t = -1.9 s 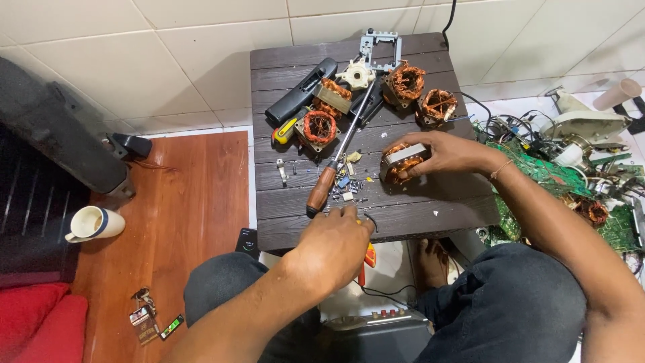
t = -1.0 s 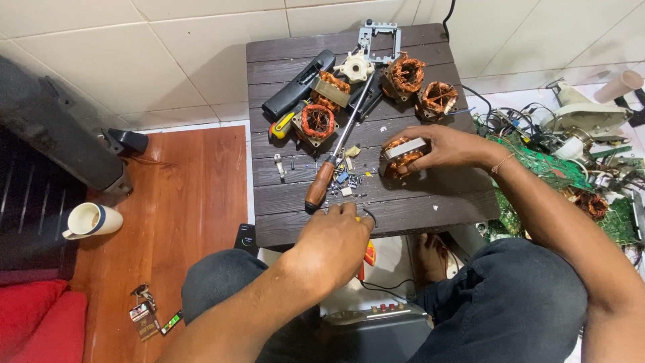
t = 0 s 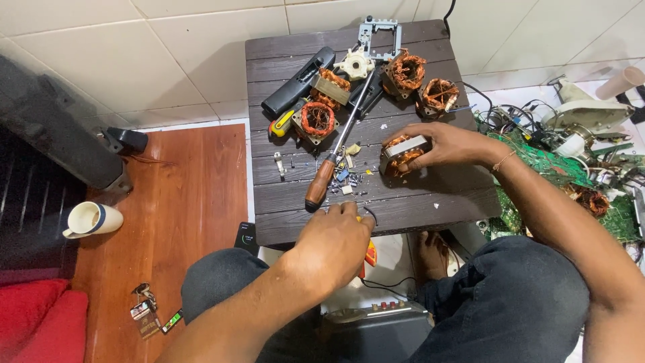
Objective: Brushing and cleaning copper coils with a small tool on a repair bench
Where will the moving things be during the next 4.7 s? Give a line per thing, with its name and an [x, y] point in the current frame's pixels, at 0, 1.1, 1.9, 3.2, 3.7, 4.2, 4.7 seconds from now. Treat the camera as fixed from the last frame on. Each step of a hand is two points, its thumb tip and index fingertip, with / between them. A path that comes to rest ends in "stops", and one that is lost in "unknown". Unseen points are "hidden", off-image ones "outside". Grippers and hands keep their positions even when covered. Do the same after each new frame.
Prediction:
left hand: [356, 242]/[362, 231] [356, 240]/[364, 231] [358, 241]/[365, 231] [354, 265]/[361, 230] [358, 248]/[362, 231] [359, 242]/[364, 231] [361, 238]/[363, 233]

